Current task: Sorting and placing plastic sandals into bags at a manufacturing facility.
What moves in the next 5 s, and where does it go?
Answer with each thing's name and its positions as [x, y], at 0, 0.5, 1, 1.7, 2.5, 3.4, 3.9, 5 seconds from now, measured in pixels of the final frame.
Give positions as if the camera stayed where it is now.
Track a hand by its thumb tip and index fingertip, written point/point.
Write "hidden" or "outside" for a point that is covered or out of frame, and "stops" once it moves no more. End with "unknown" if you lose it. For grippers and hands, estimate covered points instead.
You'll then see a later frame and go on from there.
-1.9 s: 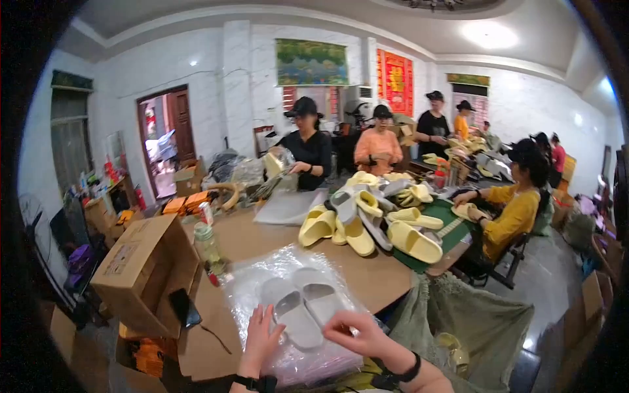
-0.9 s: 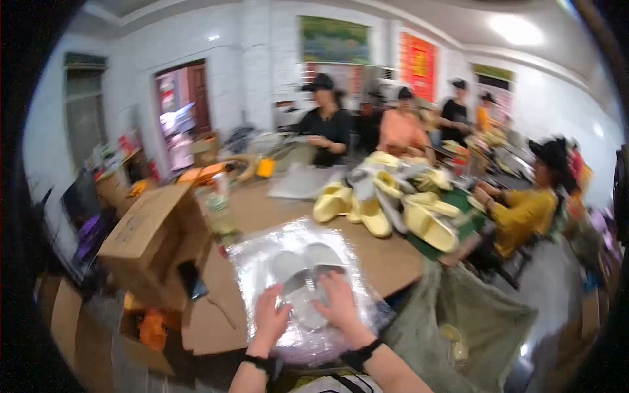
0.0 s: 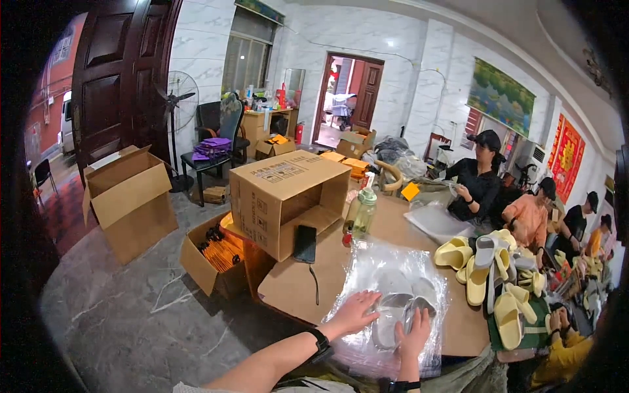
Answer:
left hand: [378, 314]/[379, 292] [378, 312]/[379, 291] [377, 314]/[378, 293] [376, 314]/[378, 292] [368, 314]/[371, 292] stops

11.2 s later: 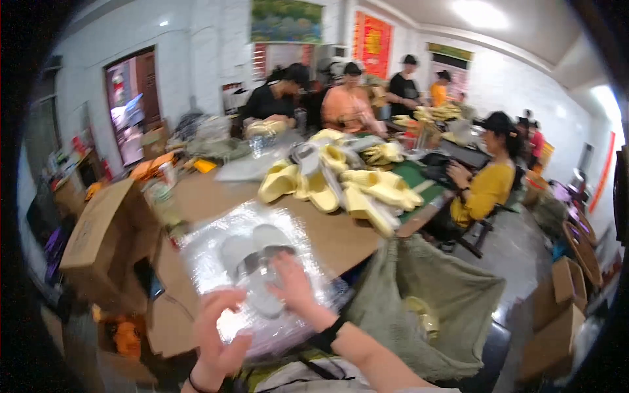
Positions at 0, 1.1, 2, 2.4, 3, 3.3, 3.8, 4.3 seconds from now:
pair of gray sandals in a clear bag: [258, 265] [255, 265] [296, 291] [429, 270] [429, 305] stops
pair of yellow sandals: [371, 205] [371, 205] [371, 205] [371, 205] [371, 205] [362, 205] [325, 227] [314, 236]
left hand: [248, 339]/[228, 307] [238, 304]/[228, 290] [235, 302]/[227, 291] [238, 302]/[228, 289] [235, 303]/[226, 290] [238, 304]/[228, 291] stops
right hand: [261, 284]/[265, 258] [254, 265]/[266, 259] [295, 295]/[302, 292] [431, 272]/[430, 275] [385, 238]/[409, 219] [368, 232]/[375, 220] [331, 251]/[335, 245] [327, 252]/[334, 247]

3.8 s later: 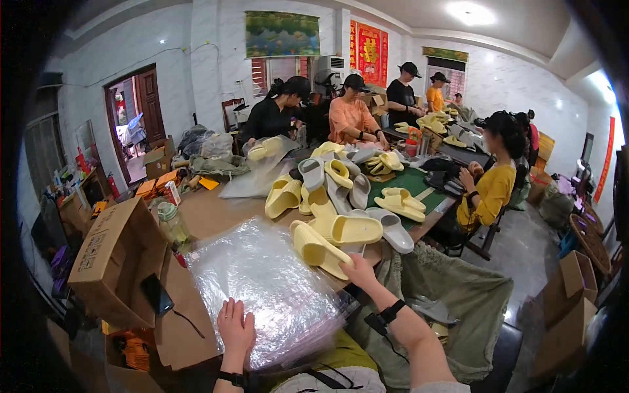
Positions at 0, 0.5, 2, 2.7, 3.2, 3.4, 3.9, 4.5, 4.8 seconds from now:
pair of yellow sandals: [332, 241] [321, 250] [275, 288] [277, 288] [277, 289] [278, 289] [280, 289] [292, 282] [292, 282]
right hand: [340, 263]/[344, 257] [336, 265]/[343, 259] [270, 289]/[279, 285] [271, 287]/[280, 285] [269, 286]/[279, 285] [270, 285]/[279, 284] [275, 284]/[284, 284] [286, 277]/[296, 276] [283, 279]/[294, 278]

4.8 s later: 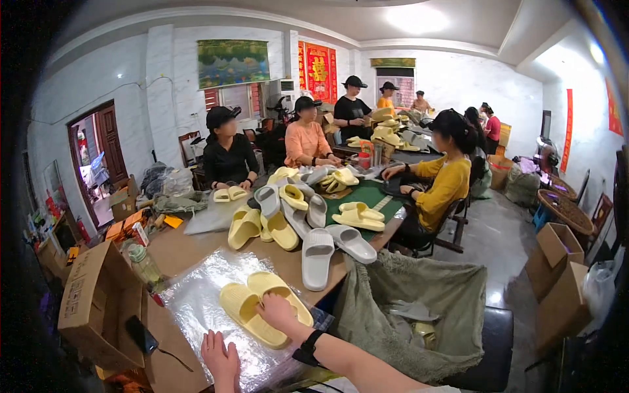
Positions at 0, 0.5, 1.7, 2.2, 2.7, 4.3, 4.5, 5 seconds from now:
pair of yellow sandals: [264, 307] [265, 307] [265, 306] [266, 306] [265, 305] [305, 329] stops
left hand: [232, 347]/[219, 336] [231, 346]/[218, 336] [232, 346]/[218, 335] [232, 346]/[219, 335] [235, 344]/[221, 335] [245, 362]/[237, 338] [252, 358]/[249, 341] [257, 359]/[243, 339]
right hand: [257, 305]/[267, 303] [258, 304]/[267, 302] [258, 304]/[267, 302] [258, 304]/[268, 301] [262, 304]/[272, 303] [313, 333]/[318, 328] stops

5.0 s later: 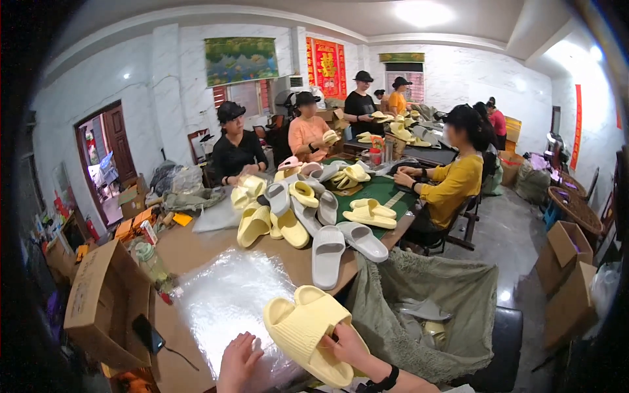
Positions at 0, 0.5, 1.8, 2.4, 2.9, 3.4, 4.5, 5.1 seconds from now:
pair of yellow sandals: [313, 331] [323, 329] [255, 311] [255, 309] [255, 309] [301, 327] [424, 322] hidden
clear plastic bag: [242, 314] [241, 316] [241, 321] [247, 310] [248, 308] [299, 325] [421, 319] hidden
left hand: [265, 358]/[252, 338] [254, 342]/[253, 336] [271, 357]/[261, 341] [243, 337]/[224, 321] [240, 336]/[217, 321] [240, 335]/[220, 324] stops
right hand: [320, 335]/[326, 332] [331, 334]/[332, 326] [265, 331]/[264, 314] [249, 315]/[266, 308] [249, 306]/[260, 306] [311, 329]/[319, 328] [427, 320]/[435, 317] [338, 262]/[359, 236]

